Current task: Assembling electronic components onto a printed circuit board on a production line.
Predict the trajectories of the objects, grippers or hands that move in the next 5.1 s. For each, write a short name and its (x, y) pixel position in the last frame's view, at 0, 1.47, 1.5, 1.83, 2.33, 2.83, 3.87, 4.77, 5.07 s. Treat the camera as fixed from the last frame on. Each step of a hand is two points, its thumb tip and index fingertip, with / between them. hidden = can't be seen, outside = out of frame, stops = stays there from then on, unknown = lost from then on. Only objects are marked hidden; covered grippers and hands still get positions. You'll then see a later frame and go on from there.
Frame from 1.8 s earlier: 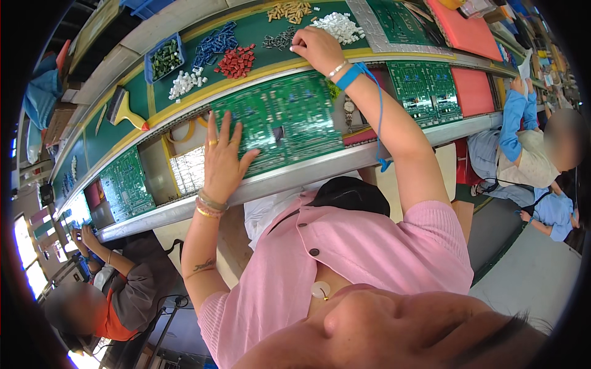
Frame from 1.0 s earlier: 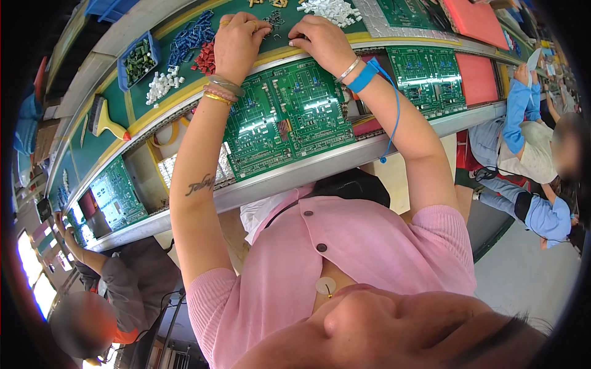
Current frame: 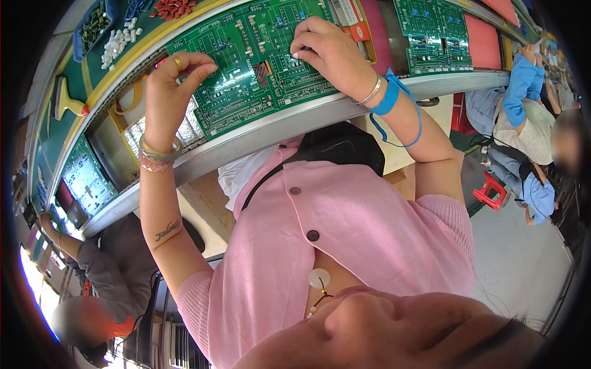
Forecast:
small black diode: (217, 69) (219, 73) (218, 72) (208, 86) (215, 86) (212, 89) hidden hidden hidden
small red capacitor: hidden hidden hidden hidden hidden hidden hidden (199, 76) (219, 90)
left hand: (211, 69)/(209, 63) (211, 77)/(212, 69) (211, 77)/(213, 69) (205, 92)/(203, 83) (212, 87)/(211, 82) (209, 91)/(208, 85) (163, 26)/(164, 17) (192, 83)/(197, 69) (215, 98)/(215, 85)
right hand: (298, 54)/(300, 49) (292, 53)/(287, 44) (284, 45)/(278, 35) (193, 17)/(194, 10) (189, 12)/(195, 6) (280, 40)/(284, 34) unknown

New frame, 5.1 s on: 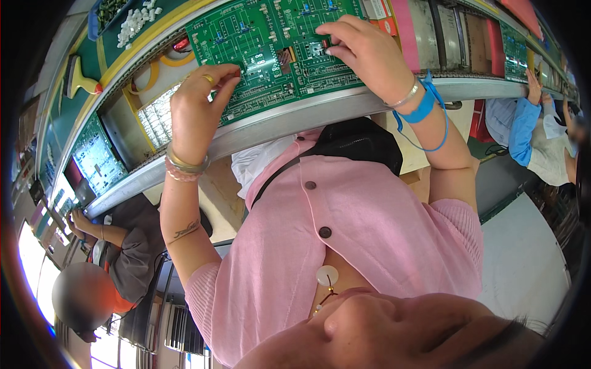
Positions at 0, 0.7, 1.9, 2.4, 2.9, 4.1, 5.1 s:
small red capacitor: (240, 73) (212, 94) (225, 87) (239, 69) (239, 70) hidden (238, 69)
left hand: (235, 81)/(236, 68) (216, 98)/(211, 89) (230, 90)/(226, 81) (236, 77)/(234, 68) (236, 79)/(233, 69) (243, 75)/(239, 64) outside
right hand: (330, 45)/(325, 36) (268, 59)/(264, 51) (296, 90)/(293, 84) (319, 101)/(318, 95) (320, 100)/(319, 95) outside (333, 21)/(335, 15)

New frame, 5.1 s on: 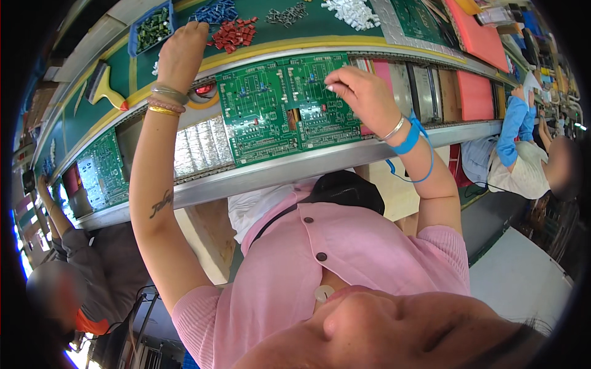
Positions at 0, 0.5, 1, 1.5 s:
small blue components: hidden (233, 74) (249, 127) (258, 132)
left hand: (202, 36)/(203, 32) (226, 81)/(231, 72) (245, 136)/(252, 120) (256, 142)/(261, 121)
right hand: (332, 90)/(333, 84) (325, 106)/(328, 102) stops

